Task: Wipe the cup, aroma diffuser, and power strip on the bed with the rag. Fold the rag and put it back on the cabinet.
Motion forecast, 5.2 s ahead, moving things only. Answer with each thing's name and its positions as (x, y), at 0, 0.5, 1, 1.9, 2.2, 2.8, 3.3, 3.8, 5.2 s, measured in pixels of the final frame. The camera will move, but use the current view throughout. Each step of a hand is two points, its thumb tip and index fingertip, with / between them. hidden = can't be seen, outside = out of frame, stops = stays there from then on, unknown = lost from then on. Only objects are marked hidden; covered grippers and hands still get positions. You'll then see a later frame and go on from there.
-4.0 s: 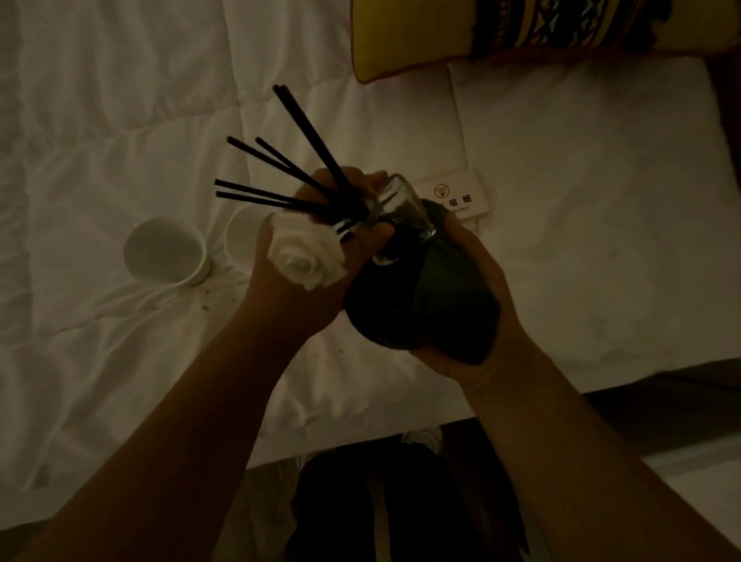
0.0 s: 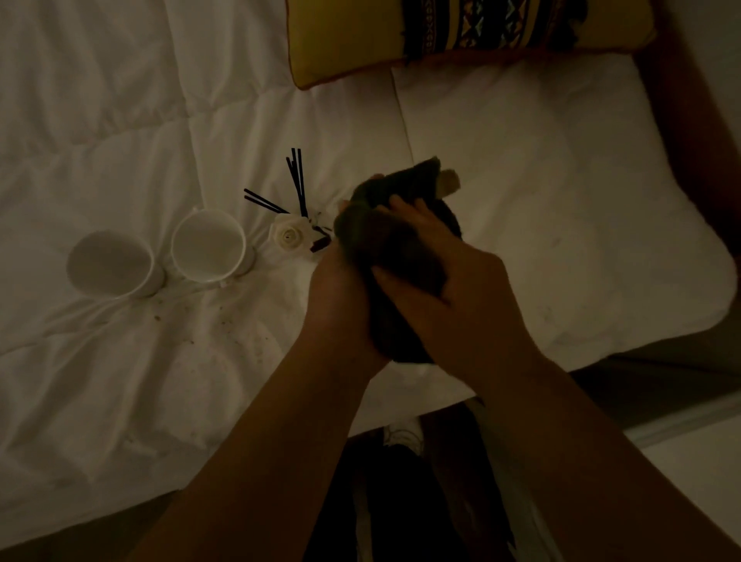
dark green rag: (399, 249) (399, 247) (450, 302) (556, 254) (576, 276) hidden hidden hidden hidden
small white sign (power strip): hidden hidden (377, 226) (439, 223) (423, 207) (418, 208) hidden hidden hidden
right hand: (371, 260)/(384, 189) (377, 257)/(377, 211) (419, 302)/(428, 262) (546, 229)/(550, 233) (577, 263)/(580, 255) unknown

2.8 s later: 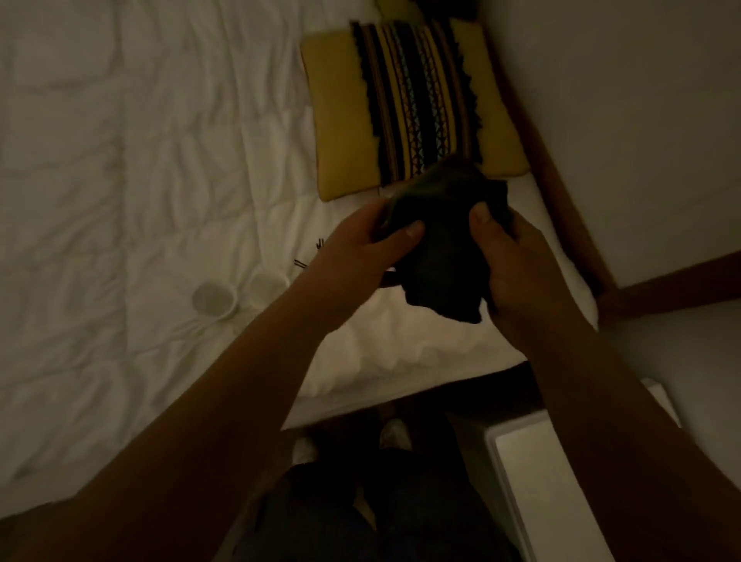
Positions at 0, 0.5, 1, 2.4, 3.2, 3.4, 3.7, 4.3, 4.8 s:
small white sign (power strip): (375, 272) (337, 285) (337, 285) hidden hidden hidden hidden hidden hidden

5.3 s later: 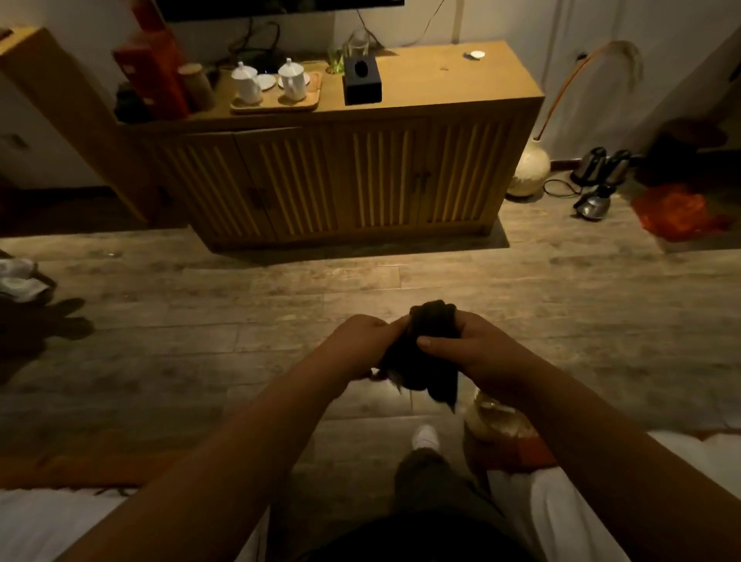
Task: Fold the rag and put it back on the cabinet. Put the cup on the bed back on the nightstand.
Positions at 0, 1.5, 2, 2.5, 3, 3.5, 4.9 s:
dark green rag: (426, 353) (425, 6) outside (429, 68) (445, 70) (417, 53) outside
left hand: (408, 316)/(402, 341) (397, 11)/(396, 2) outside (406, 98)/(396, 102) (458, 79)/(475, 79) (416, 60)/(421, 62) (534, 55)/(581, 33)
right hand: (417, 342)/(408, 325) (471, 23)/(468, 24) outside (463, 95)/(465, 93) (459, 99)/(466, 97) (433, 64)/(433, 60) (515, 83)/(575, 96)

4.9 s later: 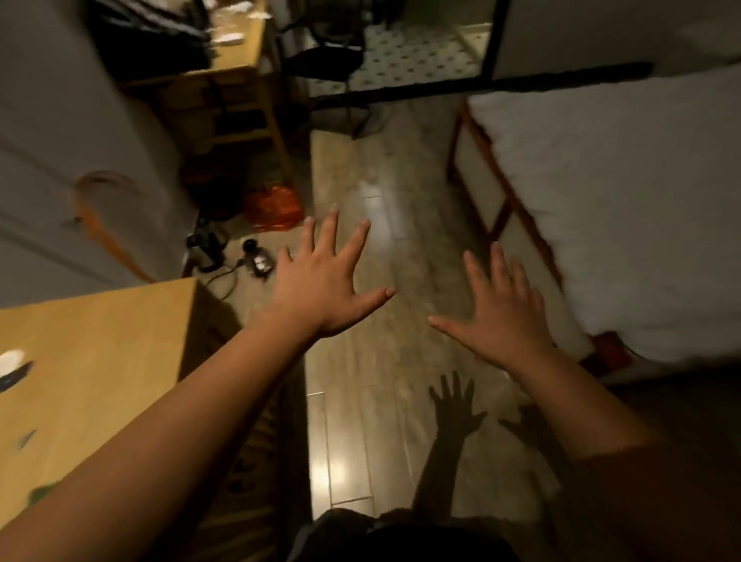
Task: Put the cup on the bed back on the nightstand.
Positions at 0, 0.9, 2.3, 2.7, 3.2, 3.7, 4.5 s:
left hand: (395, 280)/(364, 215) outside outside outside outside outside outside
right hand: (430, 318)/(471, 248) outside outside outside outside outside outside

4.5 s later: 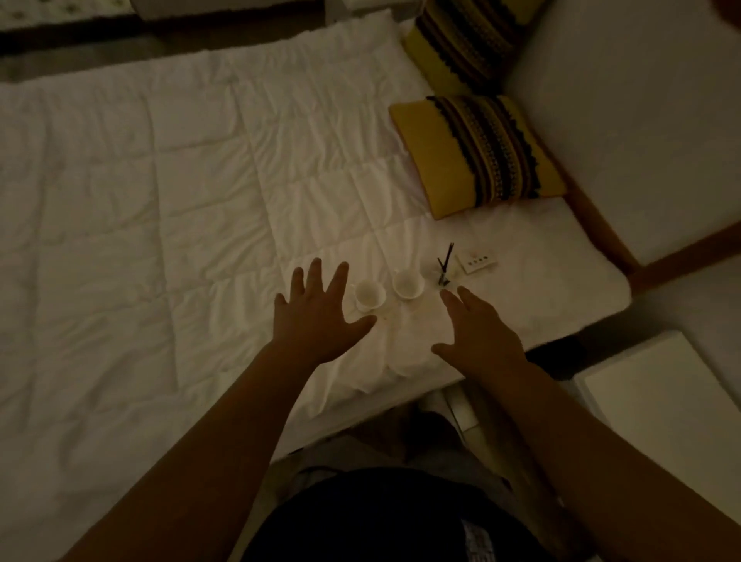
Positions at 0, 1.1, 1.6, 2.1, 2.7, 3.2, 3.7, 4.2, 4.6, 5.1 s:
white cup: (369, 295) (367, 292) (365, 296) (387, 257) (446, 179) (493, 166) (692, 247) outside outside outside
white cup: (408, 284) (402, 284) (402, 285) (431, 252) (510, 180) (558, 197) outside outside outside outside
left hand: (374, 317)/(340, 260) (389, 300)/(369, 278) (380, 313)/(376, 287) (398, 277)/(394, 235) (464, 208)/(471, 147) (505, 203)/(531, 135) (676, 280)/outside outside outside outside
right hand: (429, 343)/(446, 286) (408, 298)/(390, 277) (407, 300)/(391, 278) (430, 274)/(418, 239) (499, 215)/(490, 157) (532, 229)/(546, 163) (704, 324)/outside outside outside outside

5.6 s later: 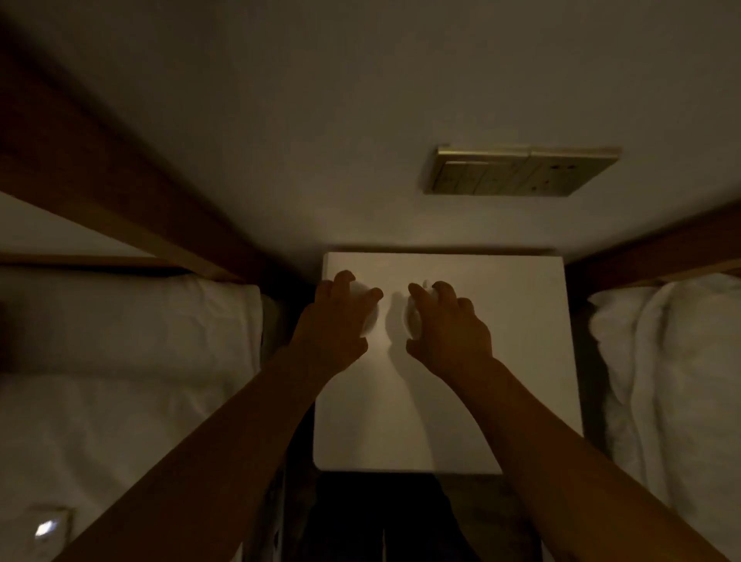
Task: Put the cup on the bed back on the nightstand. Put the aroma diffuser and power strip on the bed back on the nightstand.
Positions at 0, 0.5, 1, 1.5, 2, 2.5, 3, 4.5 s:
small white sign (power strip): (46, 527) (46, 527) (46, 527) (46, 527) (46, 527) (46, 527) (46, 527) (62, 550)
white cup: (359, 308) (361, 295) (363, 277) (350, 284) (350, 284) (350, 284) hidden hidden
white cup: (424, 313) (413, 298) (411, 279) (413, 288) (413, 288) (413, 288) hidden hidden
left hand: (366, 339)/(376, 291) (366, 320)/(377, 278) (366, 301)/(379, 261) (354, 342)/(322, 242) unknown
right hand: (407, 343)/(413, 286) (401, 328)/(406, 275) (393, 311)/(403, 253) (408, 356)/(429, 250) unknown

